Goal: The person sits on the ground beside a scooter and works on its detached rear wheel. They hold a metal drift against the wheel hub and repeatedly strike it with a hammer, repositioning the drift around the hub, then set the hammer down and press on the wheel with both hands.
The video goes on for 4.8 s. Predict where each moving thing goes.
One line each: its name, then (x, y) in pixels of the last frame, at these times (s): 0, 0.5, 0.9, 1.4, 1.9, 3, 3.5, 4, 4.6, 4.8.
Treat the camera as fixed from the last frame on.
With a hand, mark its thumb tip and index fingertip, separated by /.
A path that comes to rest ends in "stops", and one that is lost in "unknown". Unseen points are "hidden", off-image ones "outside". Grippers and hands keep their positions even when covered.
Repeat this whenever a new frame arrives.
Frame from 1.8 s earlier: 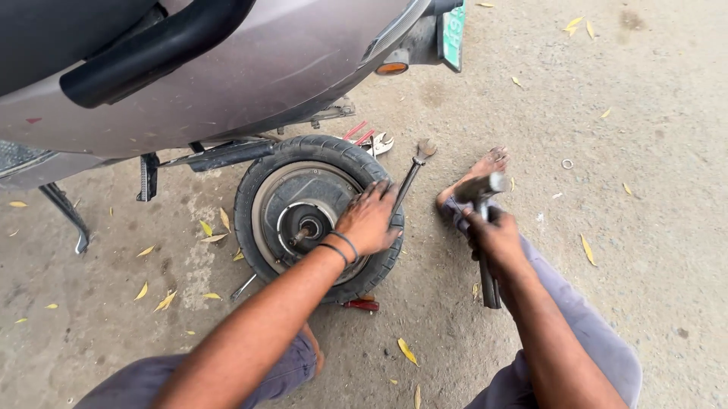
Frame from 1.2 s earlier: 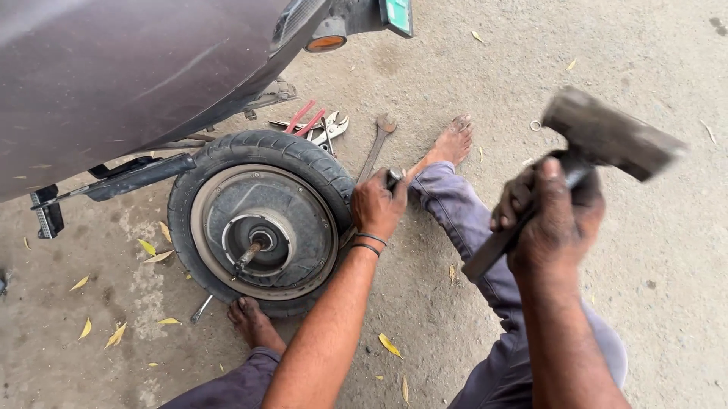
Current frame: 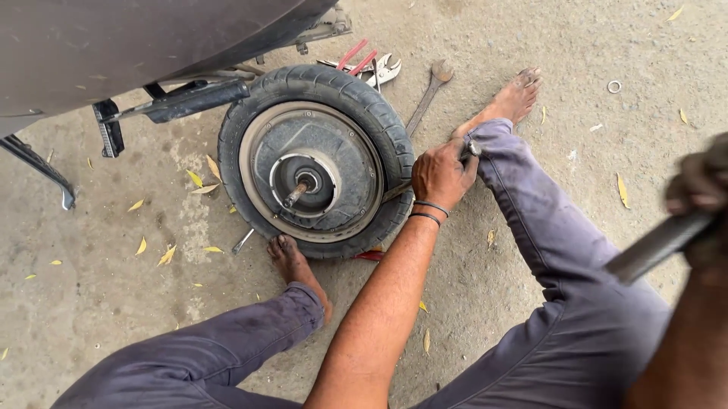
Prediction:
steel hammer: (688, 231) (585, 198) (498, 233) (676, 244) outside (587, 264) (476, 271) (489, 288) (486, 280) (488, 281)
long metal drift rod: (430, 174) (431, 191) (426, 202) (426, 204) (421, 215) (414, 231) (410, 245) (413, 237) (412, 245) (412, 245)
left hand: (476, 156)/(463, 149) (480, 174)/(457, 178) (472, 187)/(460, 186) (461, 200)/(449, 196) (456, 212)/(447, 209) (454, 231)/(443, 230) (444, 255)/(441, 244) (441, 249)/(439, 240) (353, 214)/(331, 199) (338, 207)/(321, 203)
right hand: (640, 129)/(645, 128) (569, 170)/(575, 186) (498, 210)/(509, 212) (513, 124)/(530, 129) (507, 80)/(528, 83) (569, 260)/(576, 267) (463, 266)/(470, 266) (503, 261)/(515, 272) (473, 259)/(480, 264) (474, 260)/(479, 265)

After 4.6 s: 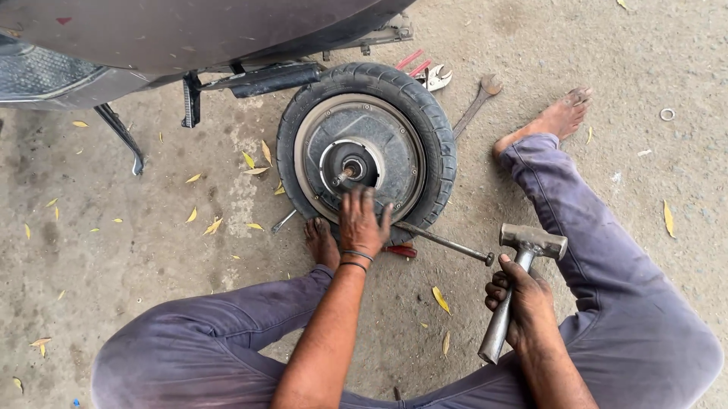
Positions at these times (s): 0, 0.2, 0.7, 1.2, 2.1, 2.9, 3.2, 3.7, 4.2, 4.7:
steel hammer: (515, 281) (517, 278) (540, 275) (557, 280) (556, 229) outside outside (674, 283) (621, 290) (531, 295)
long metal drift rod: (444, 241) (444, 241) (444, 241) (444, 241) (465, 183) (466, 199) (468, 204) (462, 214) (455, 223) (444, 236)
left hand: (392, 205)/(373, 189) (378, 199)/(363, 193) (384, 184)/(371, 190) (395, 164)/(384, 177) (508, 177)/(498, 174) (506, 200)/(493, 196) (506, 207)/(492, 203) (501, 225)/(497, 214) (491, 233)/(487, 226) (479, 249)/(478, 242)
right hand: (505, 258)/(510, 265) (506, 259)/(510, 266) (533, 260)/(535, 266) (547, 264)/(547, 269) (536, 212)/(544, 218) (553, 175)/(554, 169) (555, 159)/(563, 160) (527, 101)/(540, 101) (588, 271)/(601, 274) (520, 275)/(525, 283)

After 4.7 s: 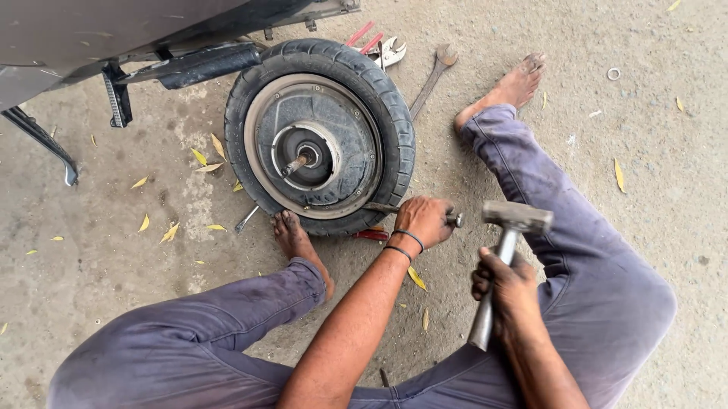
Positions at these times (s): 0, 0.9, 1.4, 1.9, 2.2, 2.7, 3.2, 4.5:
steel hammer: (500, 261) (488, 254) (418, 264) (384, 244) (384, 244) (389, 250) (434, 222) (496, 237)
long metal drift rod: (413, 212) (412, 220) (412, 220) (412, 220) (412, 220) (412, 220) (433, 154) (428, 178)
left hand: (448, 222)/(447, 215) (388, 220)/(382, 199) (255, 179)/(227, 185) (258, 142)/(224, 152) (270, 179)/(252, 202) (286, 117)/(277, 116) (468, 145)/(456, 144) (463, 179)/(455, 173)
right hand: (489, 243)/(495, 250) (475, 242)/(477, 247) (411, 253)/(427, 235) (367, 212)/(395, 194) (395, 177)/(418, 153) (378, 257)/(399, 261) (431, 204)/(430, 215) (489, 210)/(492, 213)

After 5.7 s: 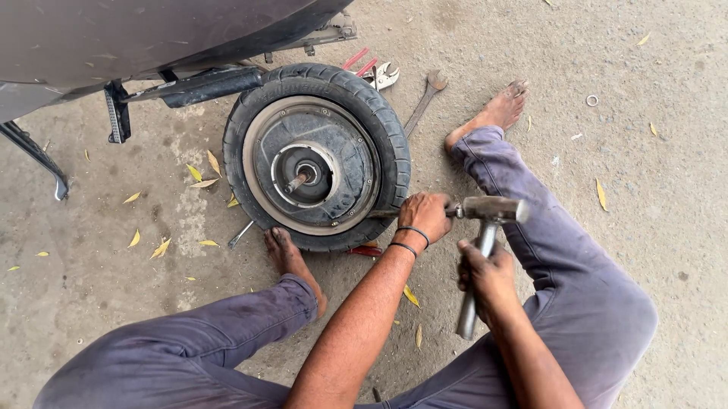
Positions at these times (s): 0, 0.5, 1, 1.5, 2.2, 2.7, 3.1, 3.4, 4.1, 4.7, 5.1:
steel hammer: (481, 253) (698, 294) (638, 261) (476, 282) (421, 292) (421, 292) (421, 292) (420, 292) (435, 249) (502, 203) (655, 271)
long metal drift rod: (413, 211) (415, 218) (409, 230) (404, 238) (424, 174) (424, 174) (424, 174) (424, 174) (424, 174) (424, 178) (424, 192)
left hand: (446, 218)/(441, 214) (444, 224)/(440, 220) (434, 239)/(432, 232) (427, 250)/(427, 239) (247, 166)/(220, 162) (267, 196)/(246, 213) (258, 162)/(241, 178) (285, 107)/(301, 129) (402, 136)/(408, 132) (461, 172)/(445, 172) (460, 191)/(447, 191)
right hand: (504, 230)/(512, 236) (719, 250)/(701, 261) (615, 248)/(617, 257) (458, 265)/(461, 273) (366, 254)/(393, 232) (379, 218)/(398, 197) (399, 229)/(412, 224) (412, 293)/(425, 282) (428, 227)/(430, 233) (540, 182)/(530, 194) (555, 130)/(567, 135)

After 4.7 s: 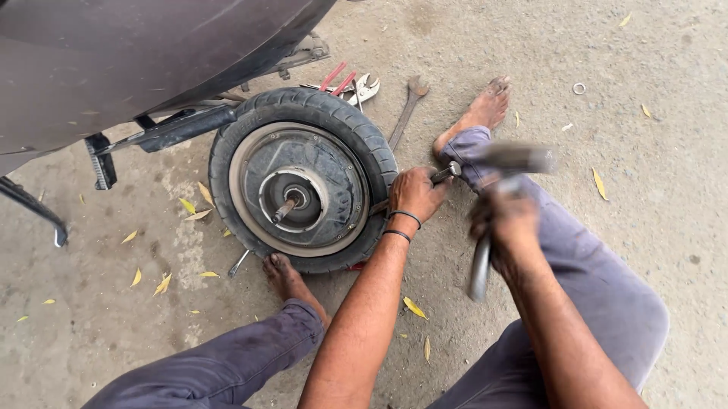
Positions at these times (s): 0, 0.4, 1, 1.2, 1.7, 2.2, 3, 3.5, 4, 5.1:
steel hammer: (495, 208) (653, 279) (667, 300) (664, 243) (699, 303) (551, 260) (636, 259) (467, 275) (425, 269) (417, 271)
long metal drift rod: (414, 190) (416, 204) (415, 213) (416, 215) (411, 222) (408, 230) (399, 239) (401, 253) stops
left hand: (452, 179)/(436, 180) (453, 198)/(440, 199) (449, 214)/(440, 210) (452, 215)/(442, 212) (446, 225)/(440, 219) (443, 234)/(439, 227) (437, 246)/(432, 241) (434, 280)/(426, 260) (243, 167)/(238, 178) (232, 195)/(221, 202)
right hand: (531, 183)/(523, 196) (535, 137)/(549, 140) (646, 217)/(647, 237) (614, 210)/(615, 224) (715, 225)/(702, 238) (543, 245)/(549, 263) (623, 232)/(616, 252) (456, 269)/(457, 266) (416, 284)/(431, 268) (403, 226)/(415, 220)

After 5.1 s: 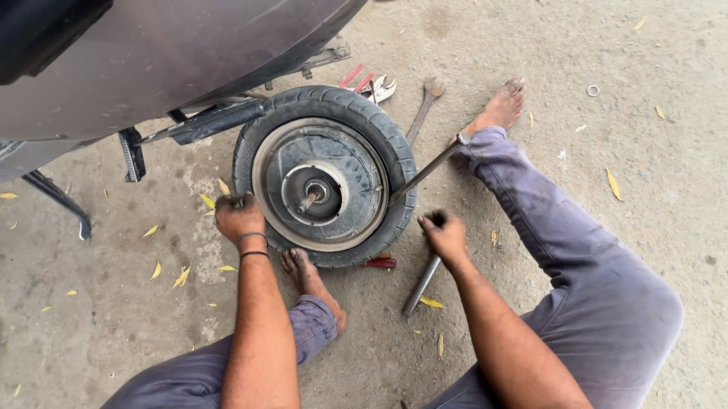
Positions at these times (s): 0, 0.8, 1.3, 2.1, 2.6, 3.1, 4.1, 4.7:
steel hammer: (431, 267) (554, 200) (531, 228) (560, 232) (500, 246) (656, 229) (629, 250) (505, 271)
long metal drift rod: (428, 169) (436, 182) (430, 189) (432, 198) (427, 207) (432, 210) (424, 226) (412, 232)
left hand: (252, 190)/(241, 197) (471, 171)/(458, 171) (467, 180)/(456, 179) (465, 199)/(457, 193) (458, 210)/(457, 207) (461, 213)/(457, 209) (453, 234)/(449, 226) (445, 241)/(444, 232)
right hand: (418, 223)/(429, 217) (566, 173)/(557, 188) (504, 203)/(515, 214) (547, 198)/(545, 221) (485, 219)/(492, 229) (604, 206)/(606, 224) (613, 214)/(614, 237) (495, 251)/(503, 262)

